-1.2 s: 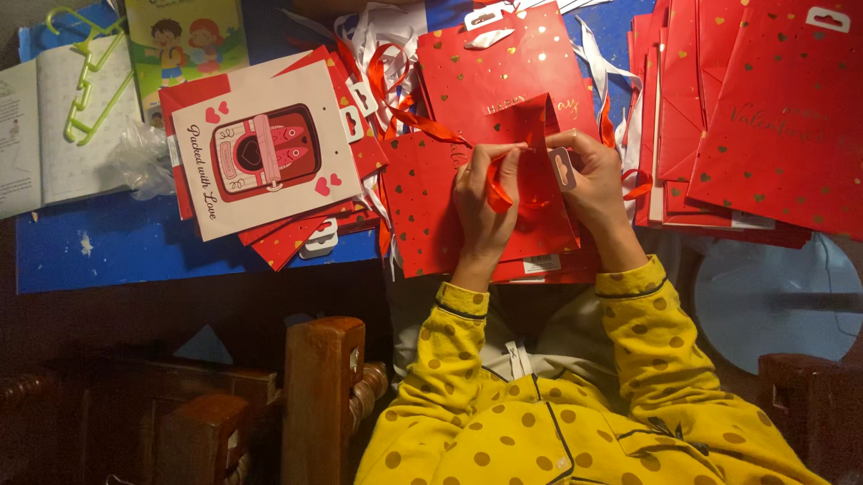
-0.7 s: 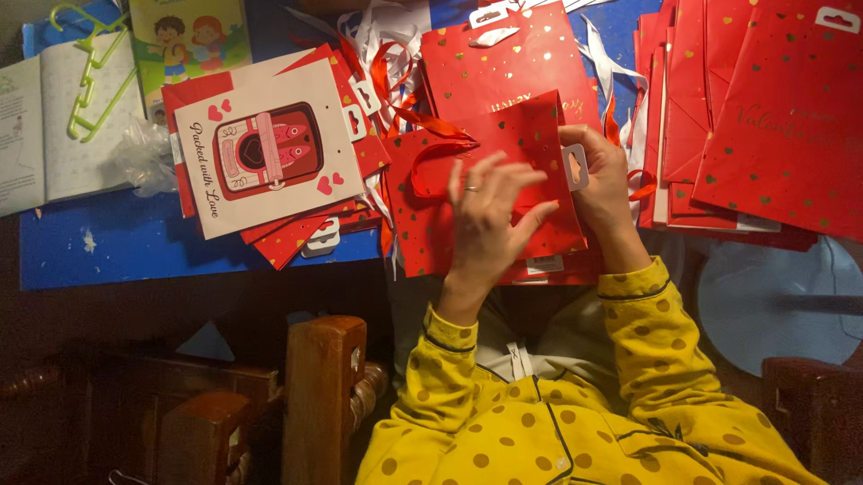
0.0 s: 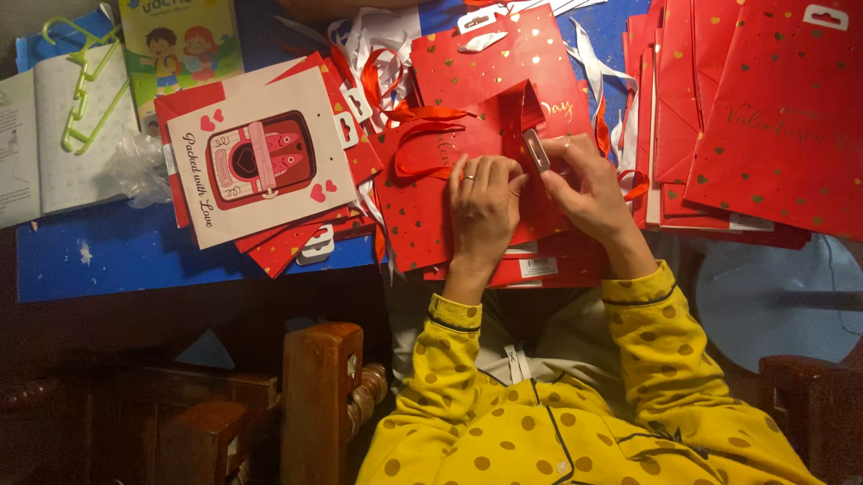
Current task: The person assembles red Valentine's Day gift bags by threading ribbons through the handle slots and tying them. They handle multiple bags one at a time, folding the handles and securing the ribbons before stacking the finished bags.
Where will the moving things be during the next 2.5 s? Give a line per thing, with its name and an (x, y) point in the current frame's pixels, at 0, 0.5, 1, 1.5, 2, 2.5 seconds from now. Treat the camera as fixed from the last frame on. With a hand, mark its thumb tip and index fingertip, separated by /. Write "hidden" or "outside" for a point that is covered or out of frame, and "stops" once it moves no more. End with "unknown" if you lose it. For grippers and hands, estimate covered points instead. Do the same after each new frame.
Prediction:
red ribbon handle: (409, 139) (401, 142) (410, 136) (421, 135) (439, 139) (445, 139)
left hand: (527, 174)/(513, 170) (528, 180)/(514, 178) (538, 188)/(523, 186) stops
right hand: (544, 175)/(536, 146) (544, 187)/(544, 174) (548, 179)/(549, 169) (556, 190)/(547, 169) (567, 176)/(555, 147) (572, 154)/(566, 143)

